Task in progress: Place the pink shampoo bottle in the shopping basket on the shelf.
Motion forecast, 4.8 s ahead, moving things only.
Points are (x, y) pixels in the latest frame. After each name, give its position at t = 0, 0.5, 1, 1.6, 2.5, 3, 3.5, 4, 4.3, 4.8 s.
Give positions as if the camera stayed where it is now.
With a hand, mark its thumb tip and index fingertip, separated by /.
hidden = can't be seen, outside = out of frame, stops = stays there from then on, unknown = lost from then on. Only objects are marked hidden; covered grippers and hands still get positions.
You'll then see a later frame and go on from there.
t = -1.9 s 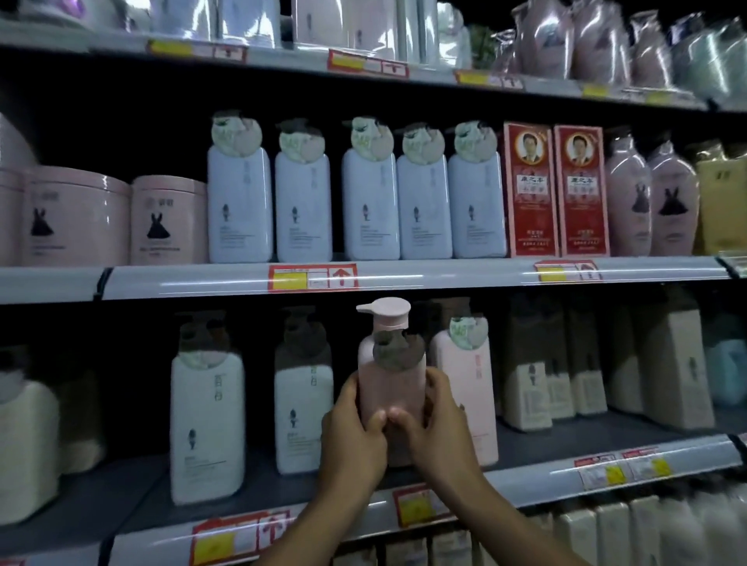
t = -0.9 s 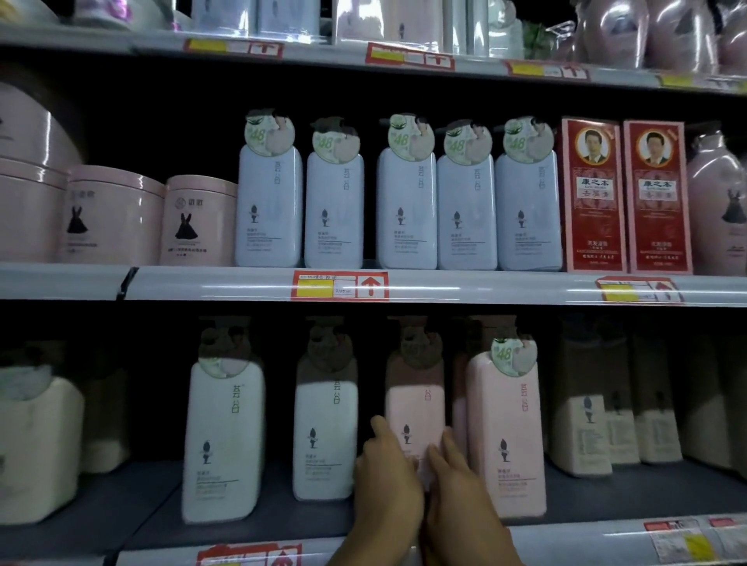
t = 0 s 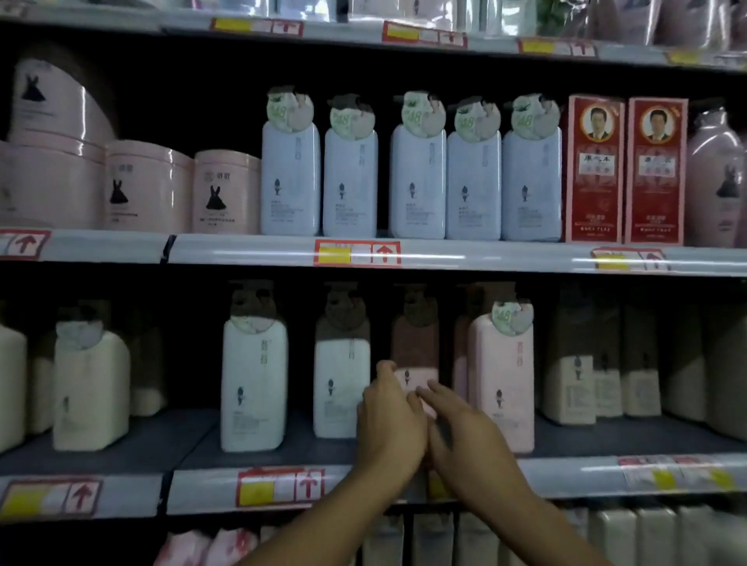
pink pump shampoo bottle: (414, 368) (413, 345) stops
pink pump shampoo bottle: hidden outside outside outside outside outside (426, 468) (429, 369) stops
left hand: (406, 384)/(397, 360) outside outside outside outside outside (419, 503)/(395, 429) (420, 395)/(405, 356) (427, 381)/(406, 348) (436, 404)/(412, 381)
right hand: (423, 420)/(414, 382) outside outside outside outside outside (425, 507)/(432, 471) (424, 390)/(438, 350) (431, 382)/(454, 352) (444, 398)/(465, 357)

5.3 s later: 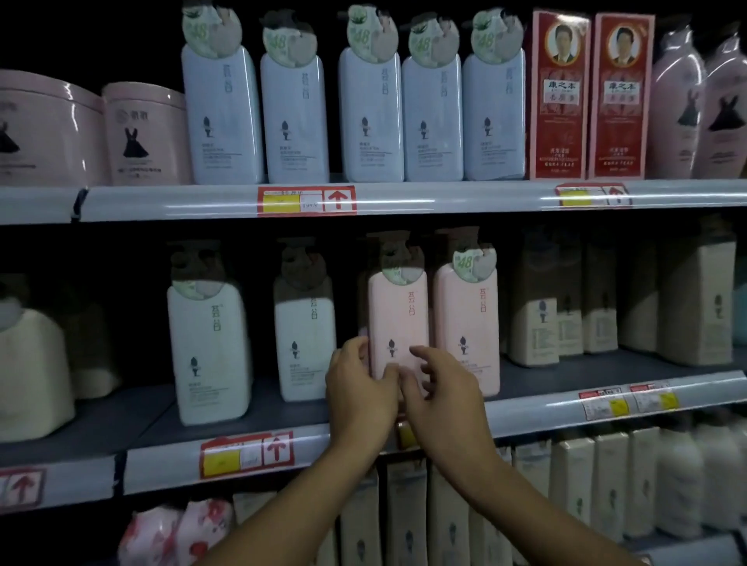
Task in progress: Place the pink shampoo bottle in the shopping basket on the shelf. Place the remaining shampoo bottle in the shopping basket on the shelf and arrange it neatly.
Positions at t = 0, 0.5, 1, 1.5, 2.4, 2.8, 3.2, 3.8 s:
pink pump shampoo bottle: (398, 324) (391, 347) stops
left hand: (391, 361)/(369, 334) outside outside outside outside outside outside outside
right hand: (405, 365)/(411, 343) outside outside outside outside outside outside outside

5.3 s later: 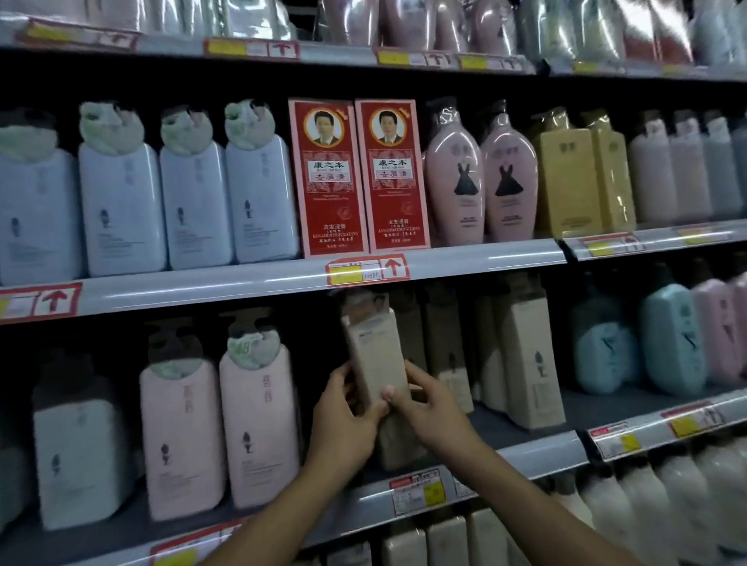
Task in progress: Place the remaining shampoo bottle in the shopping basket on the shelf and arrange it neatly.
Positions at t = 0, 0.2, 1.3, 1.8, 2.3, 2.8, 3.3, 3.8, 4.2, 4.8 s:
cream rectangular pump bottle: hidden hidden hidden hidden outside outside outside outside outside (465, 378)
left hand: (386, 403)/(360, 361) (388, 397)/(364, 359) outside unknown
right hand: (391, 389)/(383, 362) (393, 387)/(389, 368) outside outside outside outside outside outside outside (474, 410)/(465, 375)

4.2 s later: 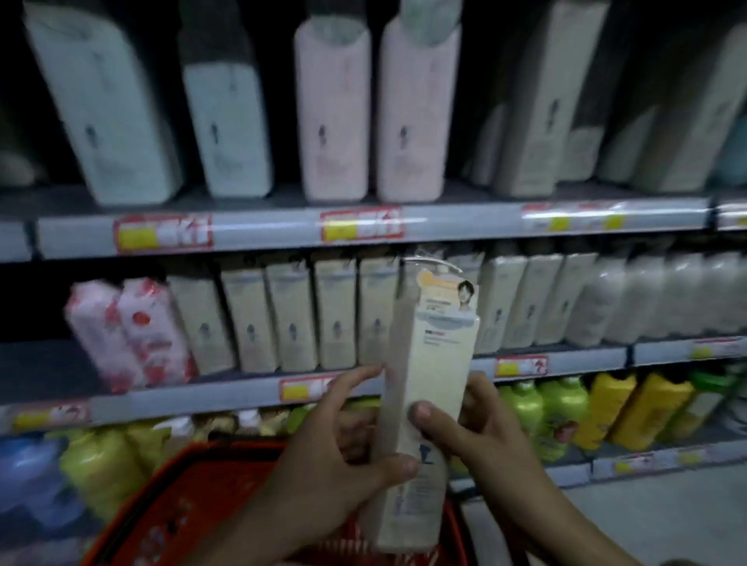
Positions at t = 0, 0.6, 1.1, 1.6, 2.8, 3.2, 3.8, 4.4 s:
cream rectangular pump bottle: (423, 414) outside (659, 73) (626, 81) hidden hidden hidden hidden
cream rectangular pump bottle: outside outside outside outside outside outside (304, 565) (369, 444)
left hand: (417, 472)/(388, 373) (679, 113)/(665, 29) (626, 125)/(617, 63) (611, 141)/(594, 70) (312, 447)/(332, 430) outside/(302, 547) outside/(353, 540) (368, 436)/(348, 355)
right hand: (414, 414)/(426, 381) (681, 115)/(714, 54) (624, 109)/(637, 74) (602, 96)/(599, 84) (373, 452)/(386, 483) unknown

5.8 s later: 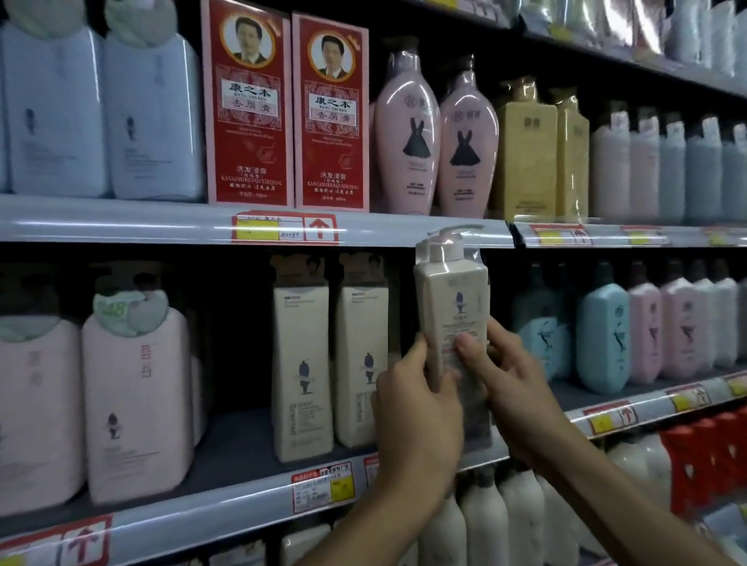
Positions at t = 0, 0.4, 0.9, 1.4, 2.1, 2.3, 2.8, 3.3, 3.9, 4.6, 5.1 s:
cream rectangular pump bottle: (455, 344) (445, 331) (473, 326) (450, 440) (456, 375) (456, 324) (442, 335) (435, 330) (461, 327) (461, 369) (427, 332)
left hand: (459, 366)/(451, 329) (444, 356)/(411, 319) (480, 382)/(461, 338) (424, 350)/(475, 375) (459, 416)/(435, 345) (446, 363)/(432, 314) (440, 354)/(422, 314) (443, 345)/(429, 337) (466, 341)/(449, 302) (465, 351)/(451, 334) (432, 318)/(427, 311)
right hand: (459, 340)/(453, 310) (450, 337)/(450, 309) (448, 360)/(474, 322) (470, 354)/(403, 379) (459, 360)/(447, 329) (456, 331)/(463, 295) (443, 337)/(440, 317) (439, 335)/(437, 312) (465, 324)/(467, 294) (454, 323)/(453, 320) (433, 304)/(428, 291)

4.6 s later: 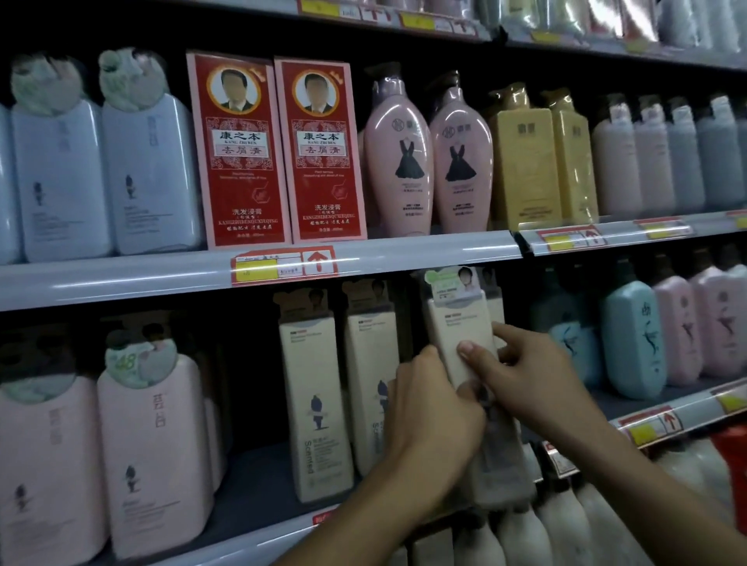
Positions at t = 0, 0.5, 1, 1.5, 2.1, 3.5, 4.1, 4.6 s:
cream rectangular pump bottle: (479, 391) (439, 353) (442, 365) (440, 372) (440, 372) hidden hidden hidden
left hand: (479, 374)/(463, 356) (442, 340)/(436, 333) (440, 360)/(430, 339) (406, 407)/(394, 370) outside outside outside outside
right hand: (465, 344)/(464, 340) (442, 325)/(436, 312) (442, 337)/(451, 342) (431, 400)/(434, 393) (109, 511)/(185, 432) outside outside outside

